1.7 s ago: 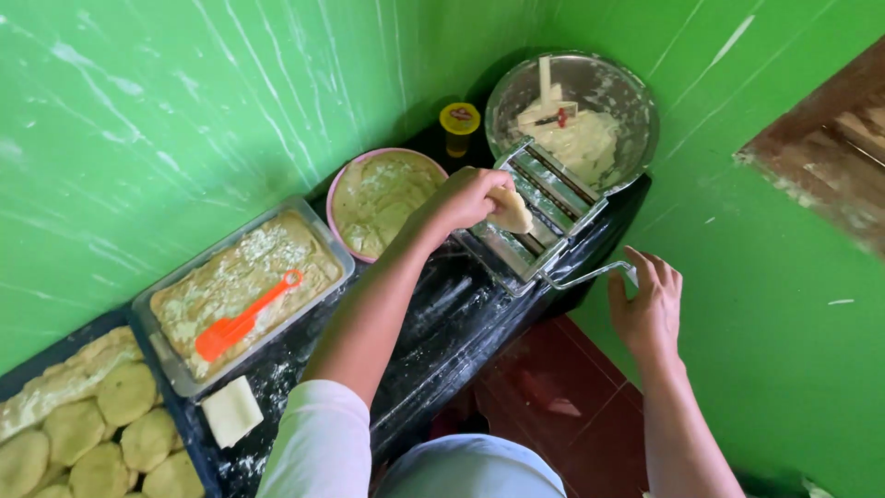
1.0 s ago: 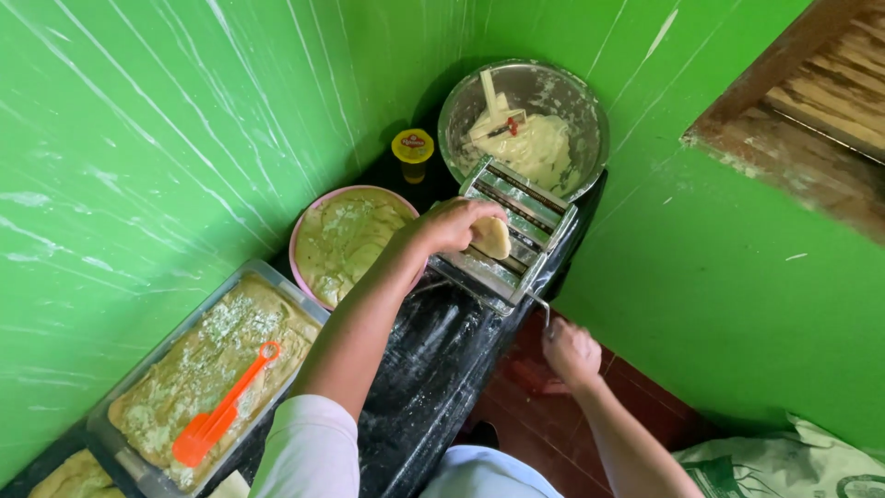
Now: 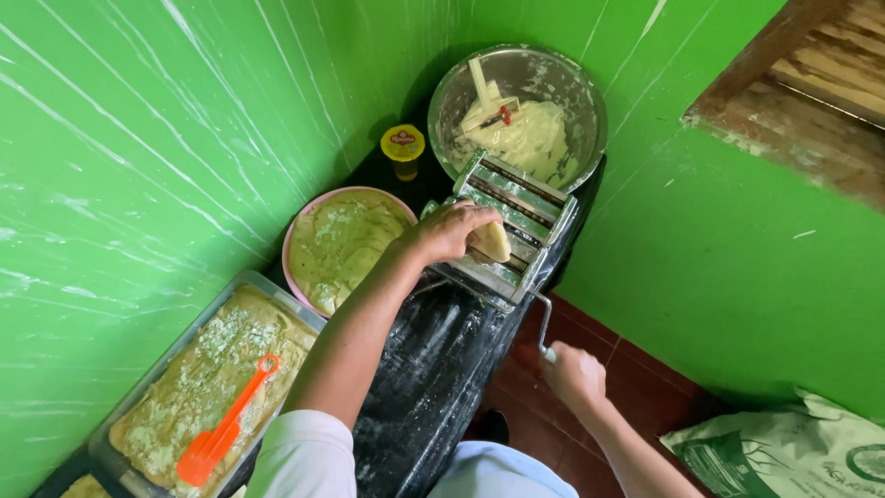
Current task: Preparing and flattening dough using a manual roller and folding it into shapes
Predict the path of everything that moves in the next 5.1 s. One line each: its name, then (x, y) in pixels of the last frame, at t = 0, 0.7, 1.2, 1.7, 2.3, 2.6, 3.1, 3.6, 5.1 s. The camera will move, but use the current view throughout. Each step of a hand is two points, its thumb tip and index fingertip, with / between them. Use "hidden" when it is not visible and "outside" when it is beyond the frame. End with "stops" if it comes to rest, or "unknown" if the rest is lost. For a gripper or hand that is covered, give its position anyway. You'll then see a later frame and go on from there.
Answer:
pale piece of dough: (491, 241) (494, 243) (488, 241) (487, 247) (486, 242) (491, 250) (492, 252) (486, 259) (488, 265)
metal roller crank with white grip: (543, 326) (595, 278) (539, 342) (589, 281) (542, 345) (581, 310) (548, 309) (558, 339) (580, 325)
left hand: (466, 234)/(498, 220) (475, 245)/(494, 225) (481, 256)/(490, 229) (486, 264)/(488, 238) (486, 253)/(488, 232) (491, 260)/(492, 238) (489, 259)/(493, 240) (489, 262)/(485, 250) (475, 237)/(489, 230)
right hand: (549, 358)/(552, 367) (629, 263)/(638, 273) (530, 389)/(546, 393) (623, 270)/(632, 272) (555, 398)/(559, 391) (611, 317)/(629, 319) (558, 327)/(566, 326) (586, 367)/(587, 367) (617, 337)/(625, 343)

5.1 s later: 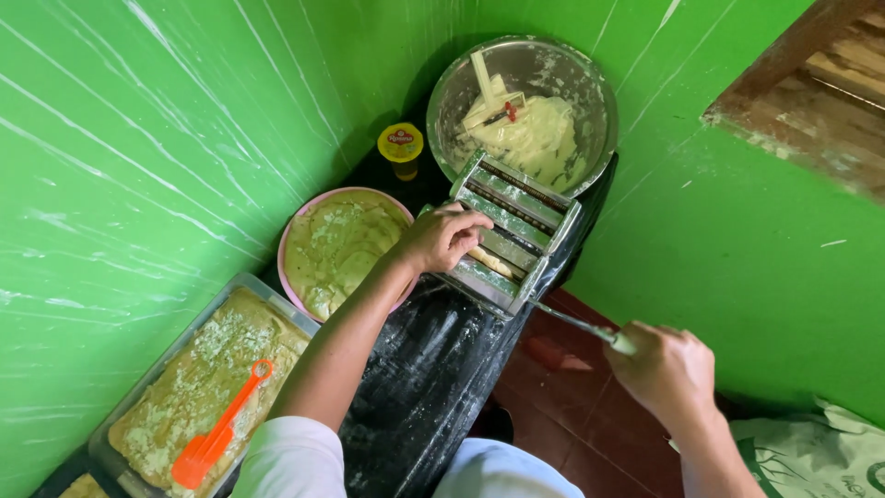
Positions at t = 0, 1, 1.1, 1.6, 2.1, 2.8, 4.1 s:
pale piece of dough: (489, 260) (486, 245) (486, 245) (489, 256) (472, 279) (445, 316) (377, 448)
metal roller crank with white grip: (581, 324) (539, 330) (539, 340) (590, 302) (549, 308) (546, 342) (546, 378)
left hand: (475, 232)/(490, 226) (446, 284)/(445, 273) (450, 285)/(441, 259) (466, 269)/(470, 260) (468, 287)/(474, 274) (435, 351)/(423, 346) outside
right hand: (618, 337)/(626, 342) (539, 379)/(547, 379) (544, 396)/(555, 396) (621, 323)/(630, 313) (562, 336)/(569, 336) (554, 390)/(554, 368) (405, 397)/(399, 382)

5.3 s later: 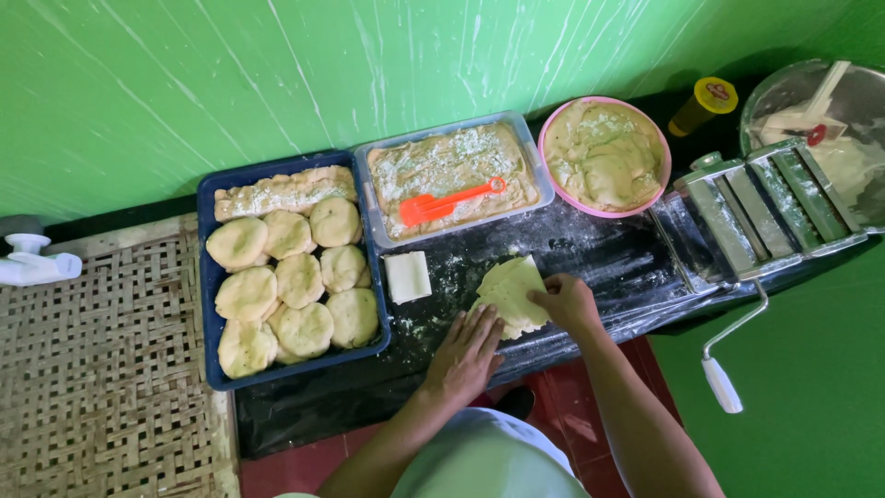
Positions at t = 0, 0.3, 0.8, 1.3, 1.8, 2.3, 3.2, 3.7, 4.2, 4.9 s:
pale piece of dough: (512, 295) (513, 295) (513, 298) (497, 303) (481, 302) (478, 302) (487, 311) (606, 271) (739, 181) (730, 201)
metal roller crank with white grip: (732, 328) (732, 328) (732, 328) (732, 328) (732, 328) (732, 328) (732, 328) (732, 328) (694, 316) (696, 322)
left hand: (504, 356)/(499, 320) (511, 355)/(506, 321) (501, 356)/(501, 324) (459, 335)/(467, 315) (456, 334)/(464, 314) (464, 342)/(471, 320) (473, 319)/(450, 299) (602, 285)/(599, 269) (718, 188)/(729, 178) (712, 205)/(727, 194)
right hand: (530, 299)/(543, 294) (537, 279)/(541, 259) (541, 290)/(556, 281) (515, 305)/(527, 299) (479, 328)/(479, 319) (489, 319)/(488, 283) (491, 324)/(498, 310) (652, 326)/(659, 305) (674, 365)/(680, 353) (671, 365)/(684, 356)

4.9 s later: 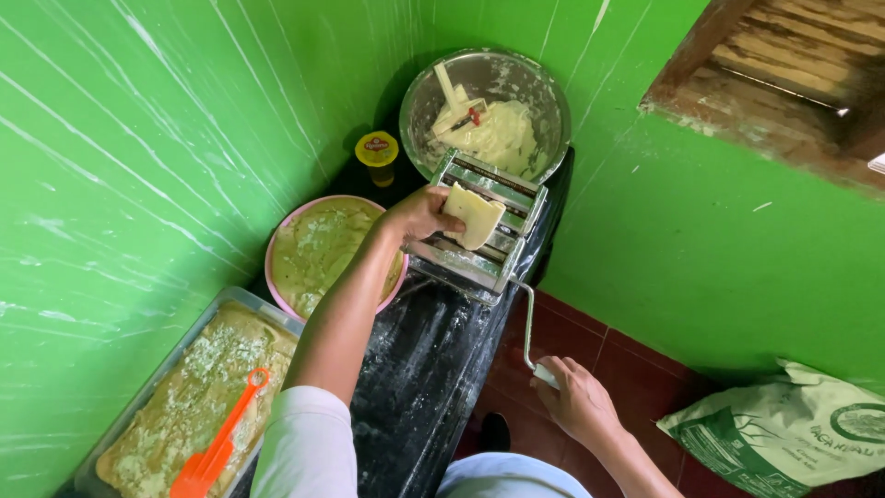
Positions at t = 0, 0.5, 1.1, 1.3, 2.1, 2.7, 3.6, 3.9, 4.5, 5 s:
pale piece of dough: (473, 217) (473, 220) (474, 225) (472, 227) (476, 230) (471, 233) (470, 239) stops
metal roller crank with white grip: (528, 328) (546, 320) (548, 277) (532, 306) (569, 263) (524, 321) (539, 283) (523, 322) (556, 279) (534, 293)
left hand: (463, 232)/(468, 211) (462, 238)/(456, 220) (465, 240)/(455, 225) (467, 242)/(461, 223) (475, 244)/(468, 224) (471, 248)/(466, 228) (471, 248)/(472, 229) stops
right hand: (537, 385)/(541, 365) (577, 352)/(576, 339) (568, 273)/(577, 273) (539, 335)/(544, 333) (605, 245)/(616, 256) (529, 366)/(535, 366) (567, 277)/(568, 281) (528, 362)/(531, 362) (592, 284)/(603, 281) (549, 306)/(554, 307)

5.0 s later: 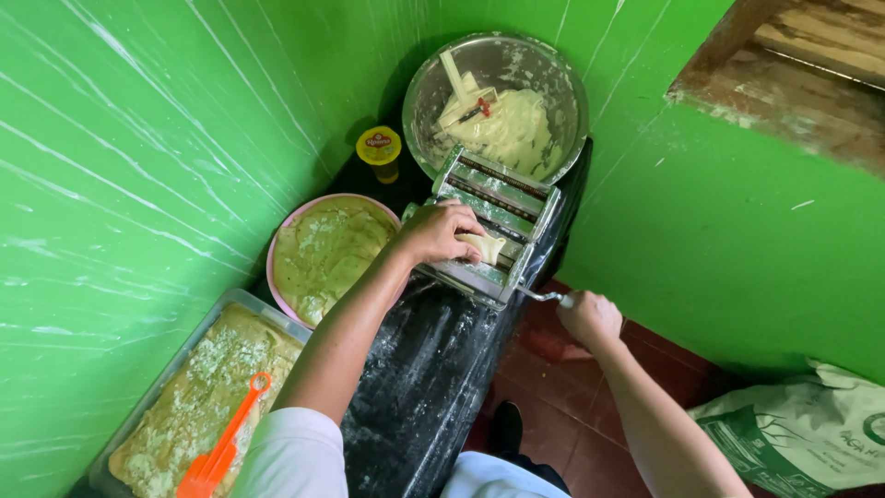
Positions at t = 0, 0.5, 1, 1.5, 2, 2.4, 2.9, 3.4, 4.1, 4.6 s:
pale piece of dough: (484, 248) (486, 252) (489, 254) (482, 250) (490, 257) (492, 257) (483, 297) (443, 360) (371, 461) (361, 462)
metal roller crank with white grip: (548, 296) (544, 337) (575, 272) (537, 318) (561, 330) (584, 268) (542, 330) (551, 329) stops
left hand: (478, 262)/(481, 239) (474, 255)/(480, 240) (481, 256)/(478, 244) (406, 259)/(405, 257) (467, 277)/(477, 268) (477, 273)/(479, 260) (463, 297)/(471, 287) (426, 389)/(421, 396) (346, 495)/(348, 483) outside/(341, 497)
right hand: (563, 310)/(568, 310) (576, 395)/(572, 379) (613, 260)/(621, 260) (548, 353)/(546, 354) (596, 369)/(598, 372) (620, 269)/(630, 261) (547, 380)/(557, 387) (534, 388)/(528, 372) (425, 420)/(412, 389) (410, 410)/(401, 394)

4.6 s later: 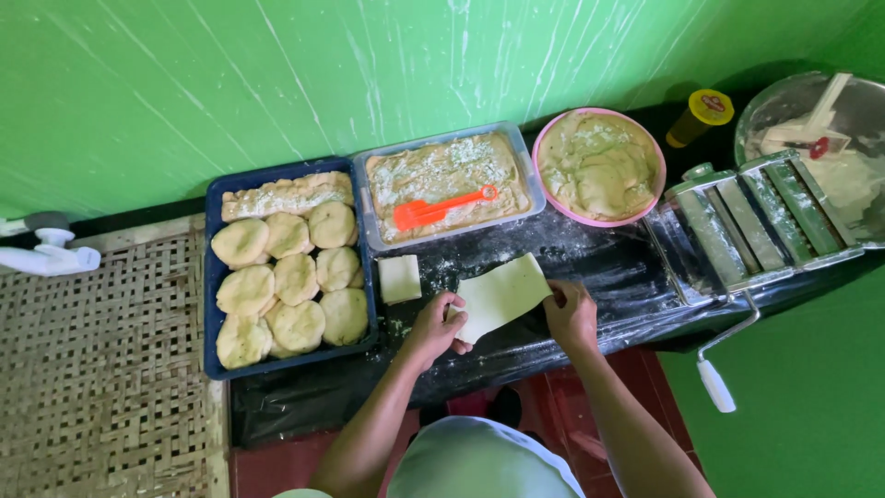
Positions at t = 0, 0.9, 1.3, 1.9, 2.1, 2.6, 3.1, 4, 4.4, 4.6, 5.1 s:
pale piece of dough: (499, 296) (501, 292) (496, 292) (495, 293) (494, 293) (494, 294) (462, 302) (456, 309) (444, 316) (431, 319) (433, 319)
left hand: (465, 315)/(463, 307) (443, 322)/(448, 315) (432, 332)/(437, 321) (430, 337)/(434, 326) (430, 341)/(435, 327) (440, 349)/(446, 331) (413, 351)/(415, 334) (453, 366)/(450, 337) (434, 368)/(427, 344) (429, 368)/(425, 346) (433, 362)/(432, 340)
right hand: (547, 301)/(546, 286) (559, 308)/(551, 294) (560, 275)/(560, 262) (559, 271)/(562, 266) (560, 273)/(561, 262) (559, 262)/(561, 258) (447, 318)/(445, 313) (492, 307)/(508, 301) (474, 310)/(486, 305) (449, 321)/(456, 315) (446, 335)/(453, 332)

